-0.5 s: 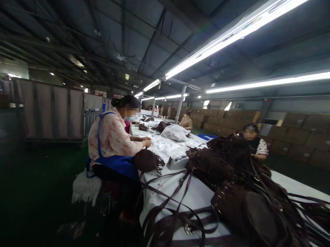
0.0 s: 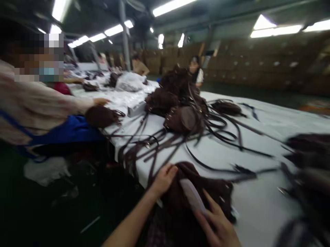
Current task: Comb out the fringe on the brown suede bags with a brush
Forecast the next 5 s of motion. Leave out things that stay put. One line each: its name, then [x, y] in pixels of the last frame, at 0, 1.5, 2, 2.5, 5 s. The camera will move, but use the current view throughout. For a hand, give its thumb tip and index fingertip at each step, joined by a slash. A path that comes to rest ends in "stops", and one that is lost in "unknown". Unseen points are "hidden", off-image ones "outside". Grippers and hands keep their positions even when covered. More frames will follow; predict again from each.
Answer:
brown suede fringed bag: [193, 202] [198, 183] [207, 216] [200, 218] [189, 202]
left hand: [179, 169]/[177, 166] [226, 198]/[202, 188] [212, 194]/[208, 200] [201, 195]/[200, 209] [202, 175]/[201, 185]

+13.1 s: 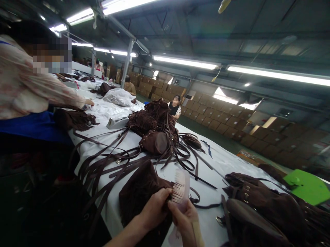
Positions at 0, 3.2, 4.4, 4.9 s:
pale lilac plastic brush: [181, 190] hidden [149, 199] [154, 241]
brown suede fringed bag: [143, 197] [149, 198] [131, 222] [139, 225]
left hand: [171, 204]/[176, 198] [151, 212]/[150, 212] [169, 218]/[166, 225] unknown

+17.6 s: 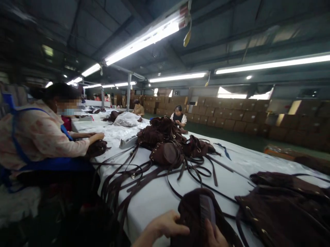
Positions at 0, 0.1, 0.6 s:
brown suede fringed bag: [199, 220] [198, 230] [197, 230]
left hand: [191, 233]/[185, 233] [188, 231]/[183, 233] [184, 200]/[180, 208]

